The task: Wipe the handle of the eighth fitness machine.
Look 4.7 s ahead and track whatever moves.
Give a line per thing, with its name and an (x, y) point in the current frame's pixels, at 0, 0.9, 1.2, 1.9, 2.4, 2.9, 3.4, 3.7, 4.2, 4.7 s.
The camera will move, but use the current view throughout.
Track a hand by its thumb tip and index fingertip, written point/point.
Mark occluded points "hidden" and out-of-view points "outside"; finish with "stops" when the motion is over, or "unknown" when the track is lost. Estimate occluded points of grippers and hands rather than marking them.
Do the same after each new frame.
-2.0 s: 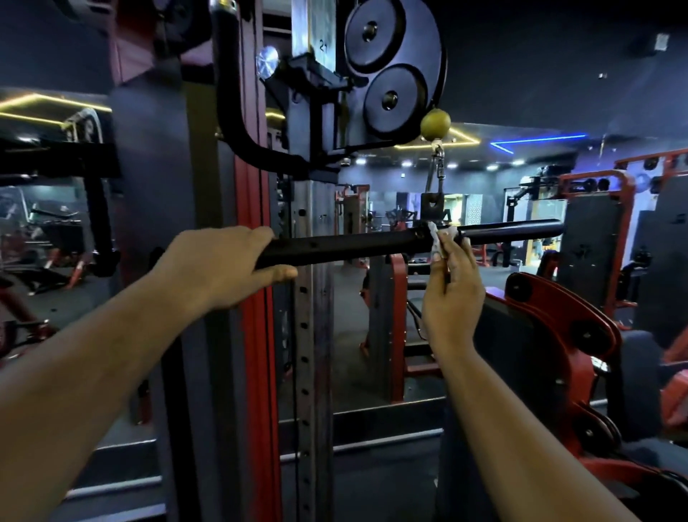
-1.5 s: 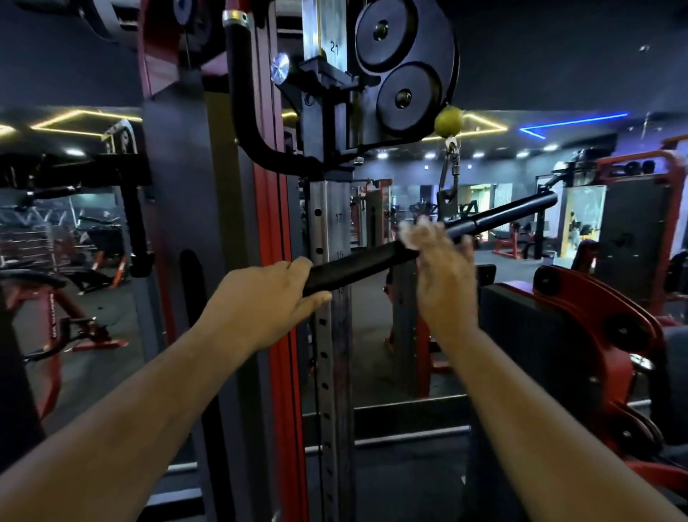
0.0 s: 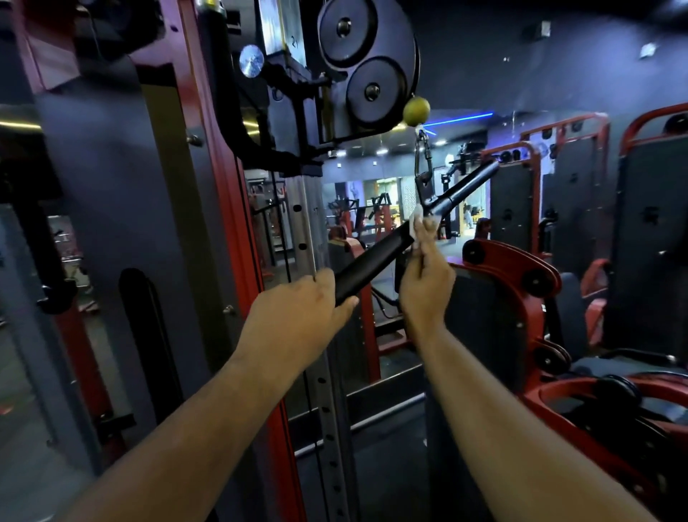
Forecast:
white cleaning wipe: (419, 223) (429, 242) (412, 263) (361, 245) (347, 264) (343, 267) (365, 245) (400, 218) (373, 240) (410, 240)
left hand: (359, 292)/(329, 279) (383, 291)/(353, 281) (380, 292)/(350, 283) (361, 289)/(340, 275) (351, 305)/(338, 276) (345, 297)/(340, 279) (360, 291)/(343, 272) (371, 291)/(353, 275) (365, 295)/(347, 278) (374, 292)/(356, 271)
right hand: (418, 248)/(422, 220) (419, 239)/(416, 238) (413, 263)/(407, 251) (384, 250)/(362, 243) (368, 300)/(344, 280) (359, 300)/(343, 278) (385, 243)/(364, 242) (413, 223)/(397, 229) (397, 249)/(377, 240) (400, 268)/(402, 242)

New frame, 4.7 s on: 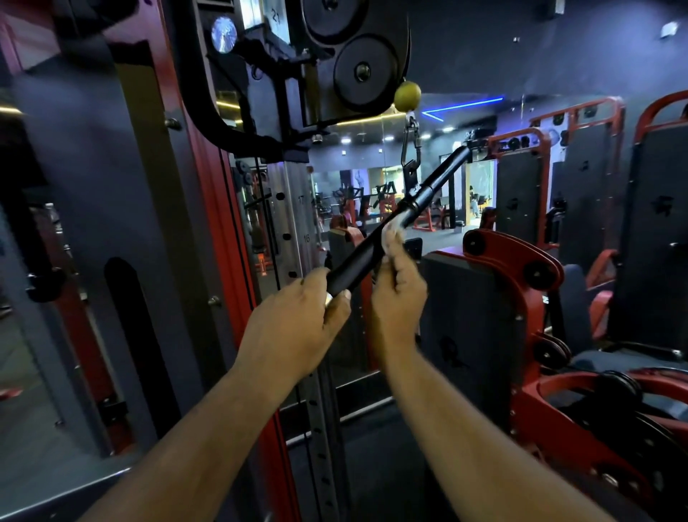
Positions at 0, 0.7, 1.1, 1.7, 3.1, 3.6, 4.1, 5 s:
white cleaning wipe: (392, 232) (367, 287) (358, 295) (351, 246) (361, 266) (352, 294) (358, 291) (373, 225)
left hand: (346, 290)/(332, 266) (354, 286)/(333, 266) (354, 286)/(331, 256) (349, 288)/(331, 268) (333, 288)/(330, 267) (332, 281)/(326, 262) (342, 288)/(329, 264) (334, 291)/(323, 284)
right hand: (381, 263)/(384, 235) (365, 284)/(356, 275) (356, 298)/(341, 292) (368, 268)/(350, 252) (349, 302)/(353, 279) (344, 315)/(332, 303) (358, 286)/(345, 278) (403, 235)/(388, 225)

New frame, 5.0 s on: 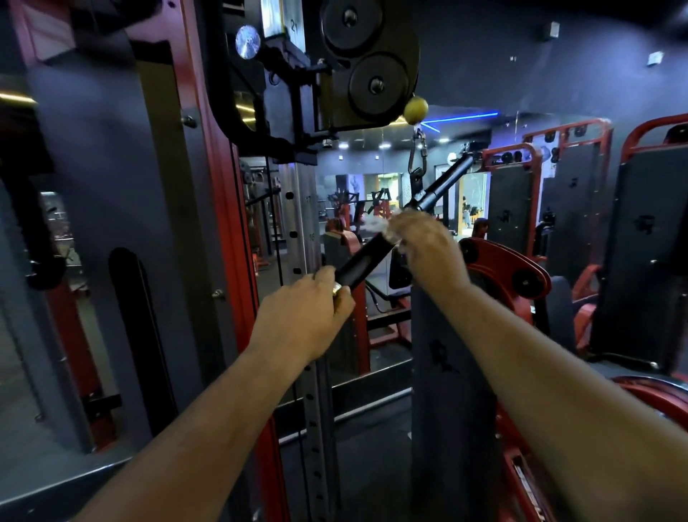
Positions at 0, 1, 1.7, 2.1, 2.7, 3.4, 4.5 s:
white cleaning wipe: (378, 225) (246, 100) (195, 85) (205, 14) (221, 60) (254, 125) (246, 116)
left hand: (343, 283)/(332, 277) (177, 84)/(178, 54) (183, 12)/outside outside (221, 11)/outside (227, 39)/outside (226, 38)/outside
right hand: (406, 236)/(392, 225) (276, 106)/(258, 91) (236, 112)/(204, 82) (236, 50)/(211, 5) (240, 89)/(227, 63) (271, 143)/(257, 122) (227, 175)/(235, 115)

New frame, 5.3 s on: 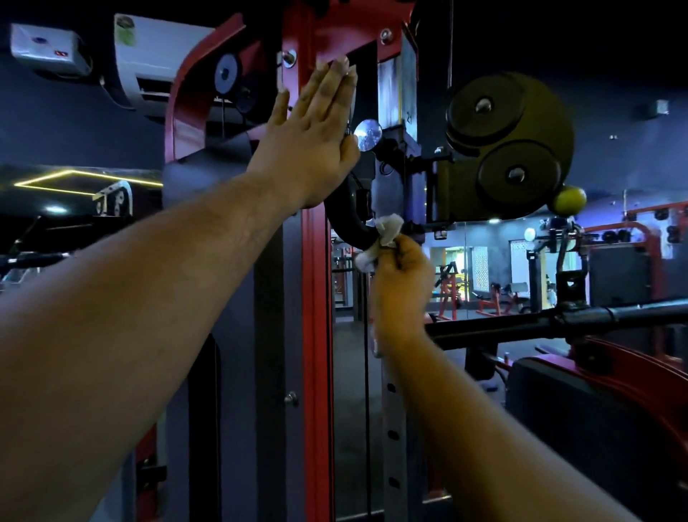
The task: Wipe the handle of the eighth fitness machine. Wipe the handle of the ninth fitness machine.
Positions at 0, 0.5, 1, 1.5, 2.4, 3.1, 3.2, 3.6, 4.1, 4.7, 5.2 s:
white cleaning wipe: (381, 240) (370, 242) (365, 246) (340, 87) (365, 225) (384, 344) (377, 424) outside hidden hidden hidden
left hand: (352, 132)/(344, 68) (353, 131)/(345, 67) (354, 133)/(346, 69) (287, 119)/(286, 56) (348, 228)/(361, 163) (356, 424)/(350, 320) (353, 499)/(346, 371) outside unknown
right hand: (386, 246)/(374, 238) (357, 245)/(358, 234) (377, 241)/(371, 235) (312, 135)/(307, 136) (370, 238)/(352, 206) (402, 373)/(378, 337) (403, 454)/(377, 406) outside unknown

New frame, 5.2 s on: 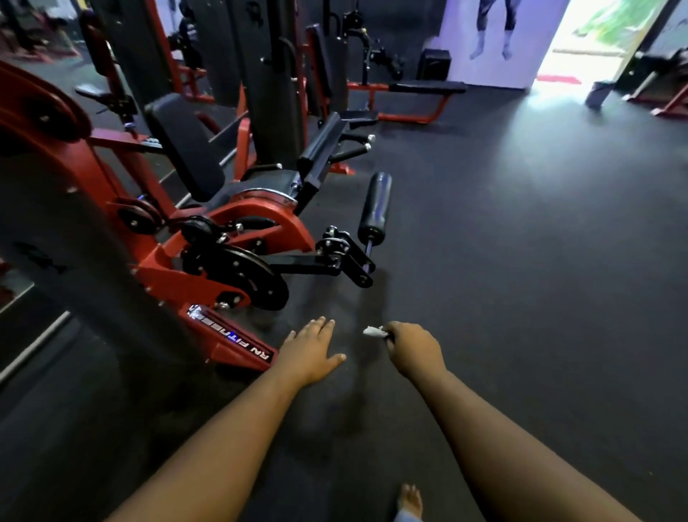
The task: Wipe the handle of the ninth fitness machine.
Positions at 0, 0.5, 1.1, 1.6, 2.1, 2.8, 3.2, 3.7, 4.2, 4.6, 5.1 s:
white cleaning wipe: (375, 333) (422, 243) (403, 191) (391, 146) (372, 115) (361, 130) (353, 135) stops
left hand: (344, 354)/(330, 315) (385, 259)/(368, 236) (381, 201)/(368, 188) (372, 157)/(357, 150) (351, 139)/(333, 134) (338, 141)/(317, 135) stops
right hand: (390, 335)/(384, 334) (433, 244)/(426, 243) (412, 191)/(405, 191) (398, 149)/(392, 147) (375, 118)/(374, 118) (367, 130)/(358, 132) (357, 135)/(349, 135) stops

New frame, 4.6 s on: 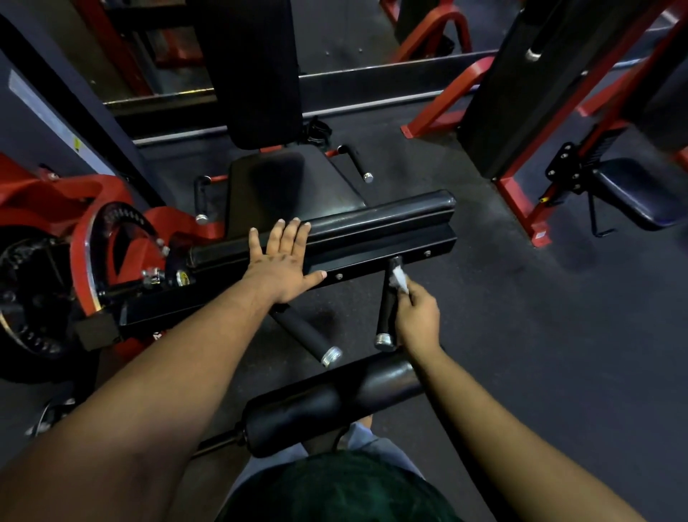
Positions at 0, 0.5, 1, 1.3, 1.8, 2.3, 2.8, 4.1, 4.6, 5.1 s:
white cleaning wipe: (400, 279) (381, 282) (381, 304) (384, 336) (387, 299) (385, 298) (384, 287) (379, 327) (378, 338) (395, 280)
right hand: (404, 295)/(396, 279) (397, 296)/(389, 272) (401, 303)/(377, 292) (402, 337)/(378, 318) (402, 321)/(385, 293) (397, 307)/(392, 289) (399, 298)/(387, 279) (398, 327)/(379, 320) (385, 346)/(375, 341) (406, 290)/(393, 268)

